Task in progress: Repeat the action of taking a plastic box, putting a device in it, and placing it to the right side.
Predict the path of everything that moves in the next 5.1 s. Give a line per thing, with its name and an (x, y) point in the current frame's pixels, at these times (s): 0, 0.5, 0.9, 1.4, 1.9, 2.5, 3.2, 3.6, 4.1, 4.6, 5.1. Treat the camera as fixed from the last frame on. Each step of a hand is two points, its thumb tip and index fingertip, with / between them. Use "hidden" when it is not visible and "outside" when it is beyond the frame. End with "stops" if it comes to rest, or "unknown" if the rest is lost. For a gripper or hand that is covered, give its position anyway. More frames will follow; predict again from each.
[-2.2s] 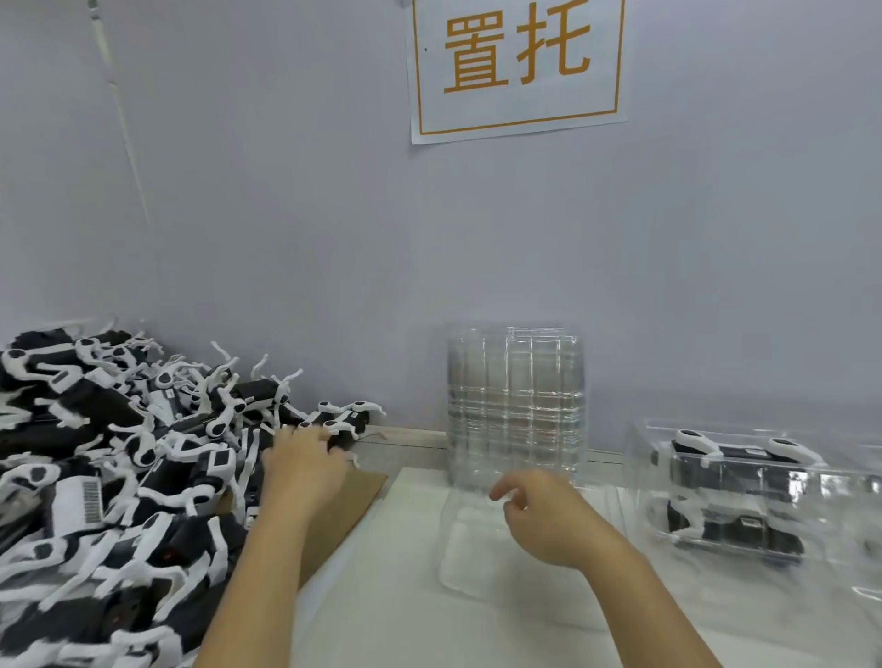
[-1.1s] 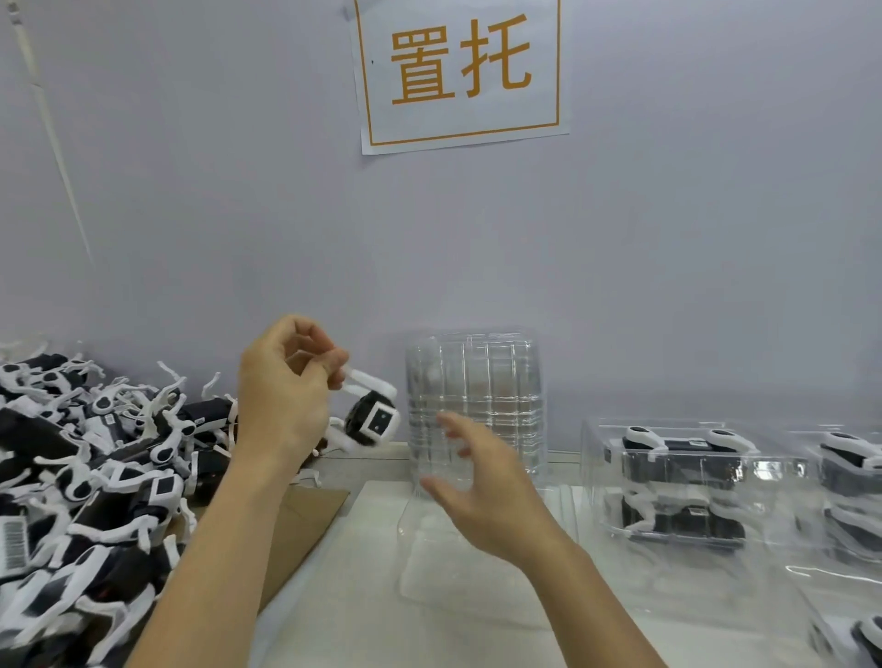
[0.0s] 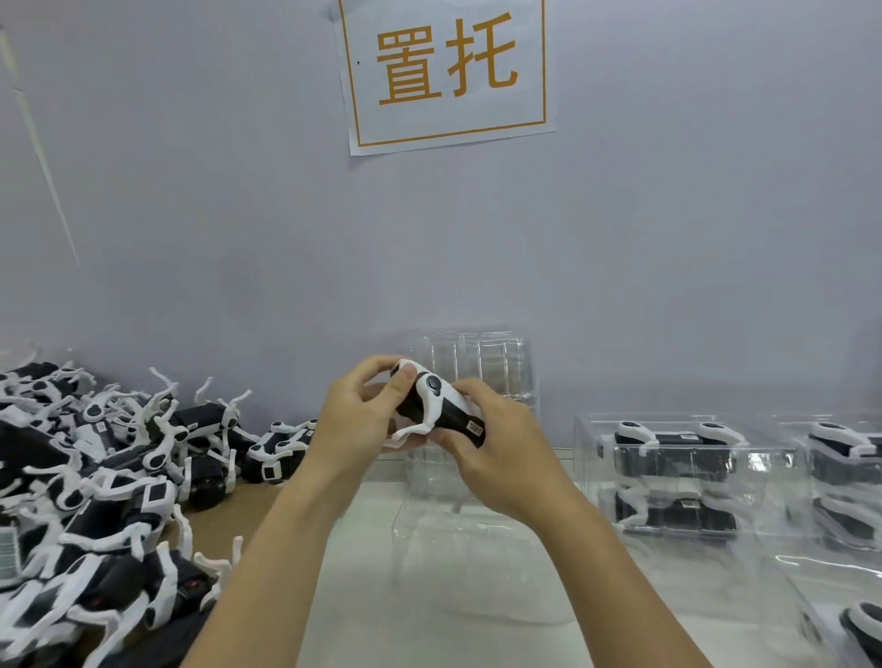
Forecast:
black and white robot dog toy: (438, 406) (483, 431) (459, 467) (458, 501) (455, 506) (451, 510) (453, 518) (453, 525) stops
left hand: (413, 363)/(424, 372) (420, 505)/(425, 460) (407, 510)/(425, 476) (418, 483)/(432, 479) (418, 483)/(428, 481) (415, 489)/(424, 477) (418, 506)/(422, 487) (420, 515)/(425, 486) (439, 499)/(439, 503) (450, 522)/(431, 514) (441, 499)/(427, 509)
right hand: (427, 426)/(435, 405) (483, 449)/(481, 436) (459, 481)/(454, 458) (455, 506)/(456, 494) (451, 506)/(462, 511) (459, 512)/(460, 514) (469, 521)/(465, 523) (469, 527)/(461, 528) (465, 526)/(457, 522) (464, 526)/(460, 519) (466, 524)/(459, 510)

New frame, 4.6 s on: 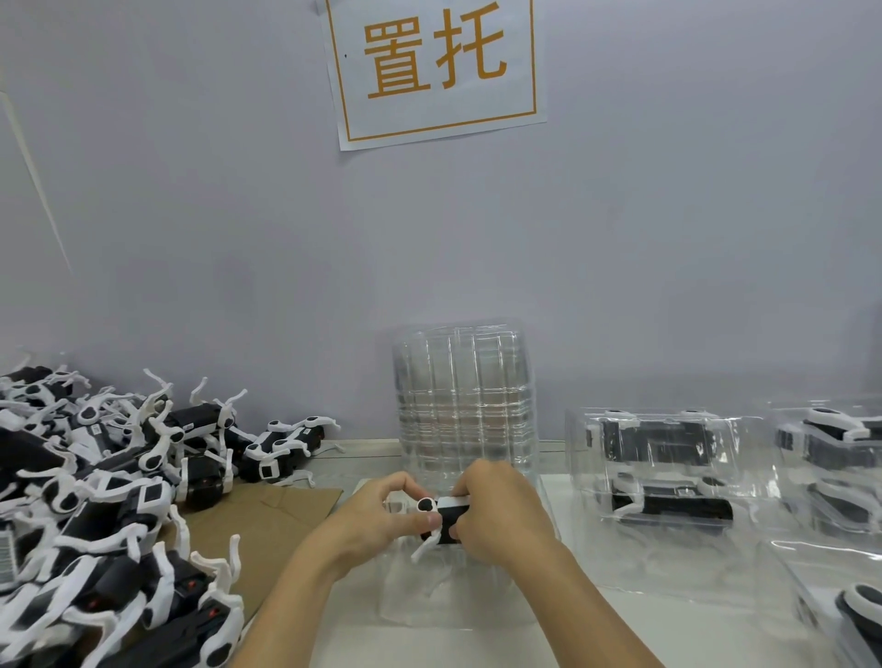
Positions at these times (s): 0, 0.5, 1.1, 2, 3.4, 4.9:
clear plastic tray: (466, 565) (459, 542) stops
robot dog toy with barcode label: (283, 450) (283, 450) (283, 450) (283, 450) (283, 450) (367, 421)
left hand: (448, 516)/(429, 508) (439, 494)/(424, 503) (437, 494)/(421, 504) (440, 495)/(423, 504) (216, 434)/(169, 430) (352, 428)/(331, 451)
right hand: (462, 520)/(458, 513) (464, 518)/(456, 504) (498, 500)/(503, 489) (505, 493)/(503, 494) (496, 485)/(499, 477) (478, 494)/(469, 489)

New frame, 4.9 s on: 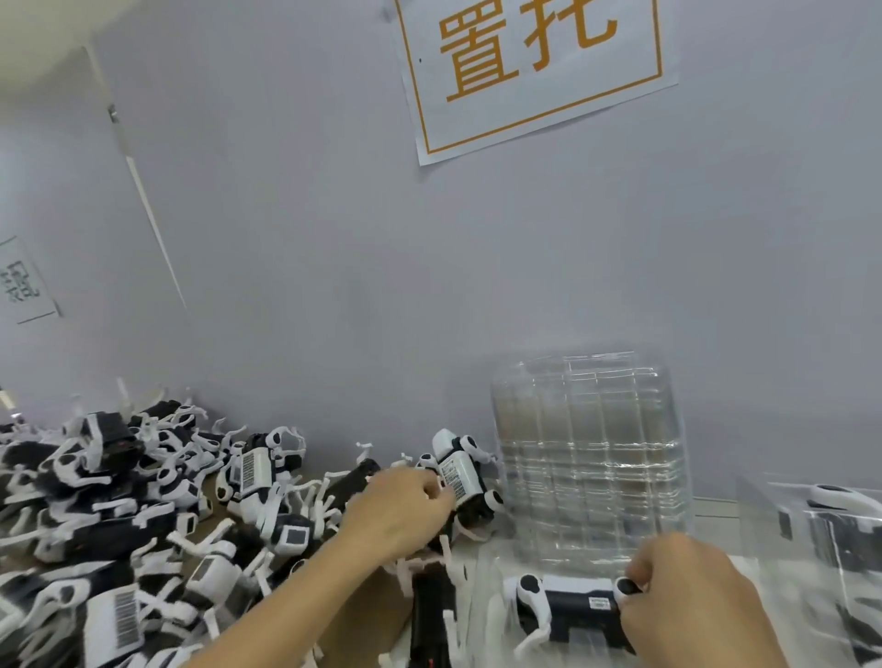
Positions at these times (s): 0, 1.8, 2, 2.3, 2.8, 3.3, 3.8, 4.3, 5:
black and white robot dog toy: (575, 610) (572, 590) (575, 595) (571, 594) (576, 596) (577, 597) (575, 594) (571, 593) (580, 598)
black and white robot dog toy: hidden hidden hidden hidden (519, 511) (519, 511) (537, 505) (345, 446) (365, 501)
left hand: (447, 486)/(423, 515) (322, 467)/(314, 485) (247, 414)/(221, 398) (280, 463)/(267, 475) (271, 444)/(250, 434) (290, 493)/(262, 477) (513, 524)/(529, 478) (357, 415)/(345, 404) (365, 446)/(353, 433)
right hand: (617, 597)/(604, 586) (602, 594)/(613, 604) (607, 619)/(621, 615) (573, 594)/(594, 600) (580, 617)/(605, 619) (607, 631)/(624, 616) (589, 598)/(603, 600) (584, 594)/(601, 594) (610, 592)/(618, 598)

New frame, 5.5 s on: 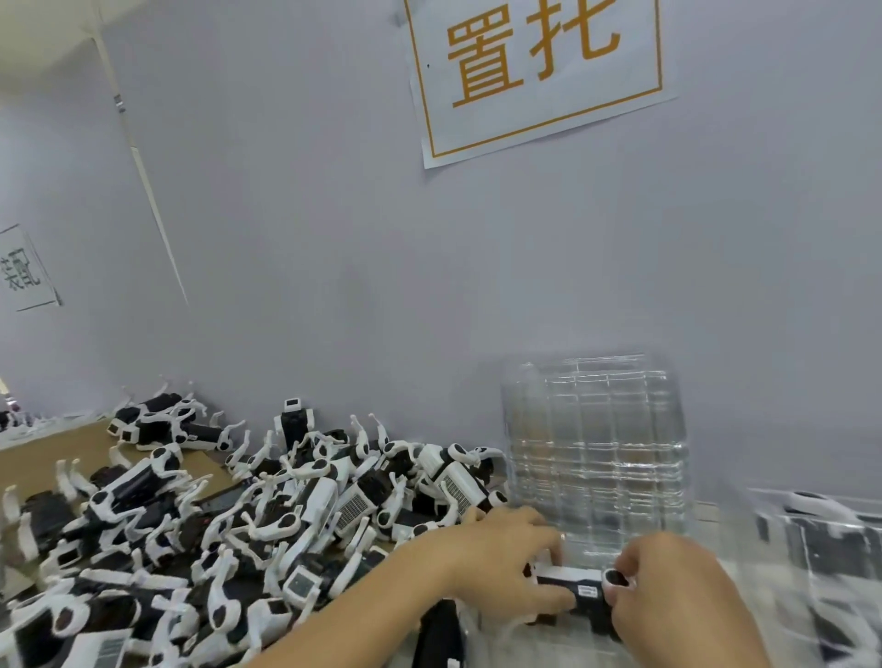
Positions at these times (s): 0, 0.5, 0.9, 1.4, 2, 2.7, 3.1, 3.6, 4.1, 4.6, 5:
black and white robot dog toy: (579, 592) (588, 607) (584, 612) (588, 570) (588, 519) (580, 613) (588, 624) (587, 624) (612, 622) (614, 614) (557, 453)
clear plastic tray: (572, 628) (593, 636) (589, 650) (592, 582) (594, 527) (592, 657) (608, 664) (610, 667) (621, 662) (619, 631) (581, 463)
left hand: (578, 597)/(563, 561) outside/(596, 581) outside/(600, 574) (613, 649)/(590, 524) (621, 614)/(581, 497) outside/(595, 574) outside/(485, 564) (479, 624)/(470, 557) outside/(623, 569) outside/(624, 558) (603, 560)/(566, 438)
right hand: (591, 583)/(596, 577) (611, 550)/(626, 584) (610, 585)/(594, 584) (617, 508)/(602, 480) (608, 495)/(638, 417) (560, 661)/(535, 549) outside/(543, 604) (547, 667)/(542, 615) (587, 511)/(567, 502) (605, 481)/(580, 466) (609, 433)/(651, 368)

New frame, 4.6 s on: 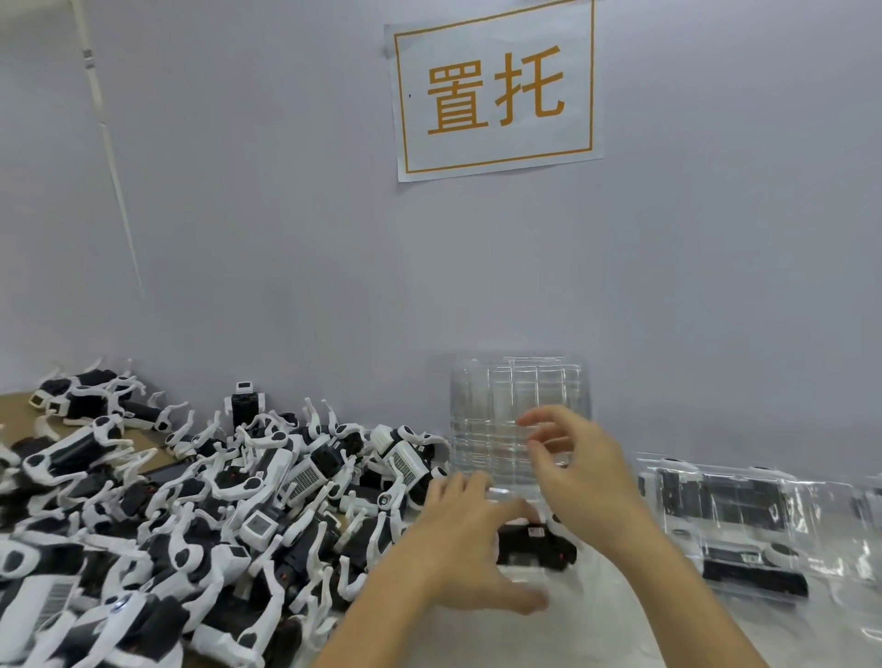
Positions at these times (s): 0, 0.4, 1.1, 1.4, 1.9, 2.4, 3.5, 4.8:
black and white robot dog toy: (529, 544) (496, 414) (474, 385) (463, 380) (509, 470) (528, 545) (576, 543) (621, 549)
clear plastic tray: (532, 565) (519, 423) (464, 387) (459, 380) (517, 476) (553, 567) (600, 580) (667, 584)
stacked clear trays holding robot dogs: (728, 533) (728, 533) (728, 533) (728, 533) (728, 533) (728, 533) (764, 528) (822, 528)
left hand: (546, 594)/(540, 504) (524, 492)/(504, 404) (403, 367)/(464, 376) (384, 376)/(452, 382) (520, 477)/(514, 442) (534, 532)/(489, 459) (552, 532)/(522, 500) (589, 520)/(557, 490)
right hand: (530, 439)/(513, 425) (536, 398)/(569, 353) (502, 398)/(503, 369) (482, 402)/(494, 370) (619, 356)/(597, 335) (631, 451)/(617, 424) (689, 498)/(704, 506) (748, 474)/(758, 492)

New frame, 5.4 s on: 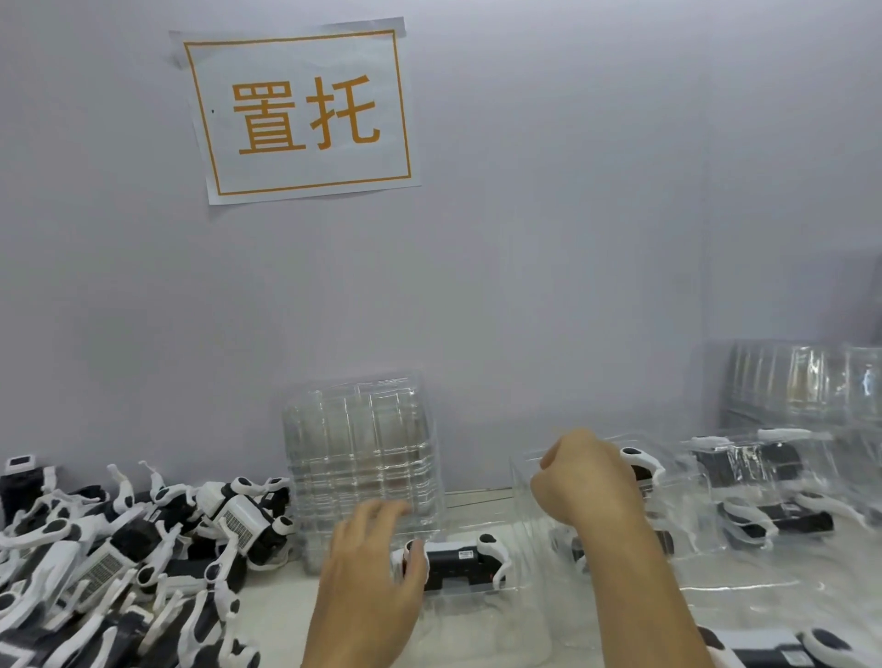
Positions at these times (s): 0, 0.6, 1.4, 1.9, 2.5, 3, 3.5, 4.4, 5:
black and white robot dog toy: (455, 565) (419, 567) (419, 567) (419, 567) (419, 567) (457, 557) (514, 550) (591, 531) (619, 533)
clear plastic tray: (466, 599) (390, 536) (390, 536) (390, 536) (390, 536) (457, 558) (515, 564) (593, 557) (622, 561)
stacked clear trays holding robot dogs: (613, 504) (584, 489) (579, 506) (576, 503) (556, 495) (590, 494) (647, 480) (679, 467) (679, 467)
left hand: (422, 531)/(420, 494) (582, 538)/(555, 475) (565, 526)/(540, 477) (566, 525)/(537, 473) (385, 491)/(361, 491) (395, 521)/(400, 530) (456, 523)/(450, 534) (553, 524)/(543, 535) (350, 502)/(358, 522)
right hand: (551, 468)/(543, 460) (539, 412)/(539, 406) (637, 448)/(649, 452) (652, 432)/(661, 438) (517, 463)/(516, 455) (549, 469)/(542, 452) (600, 465)/(589, 458) (587, 463)/(572, 459) (448, 502)/(438, 490)

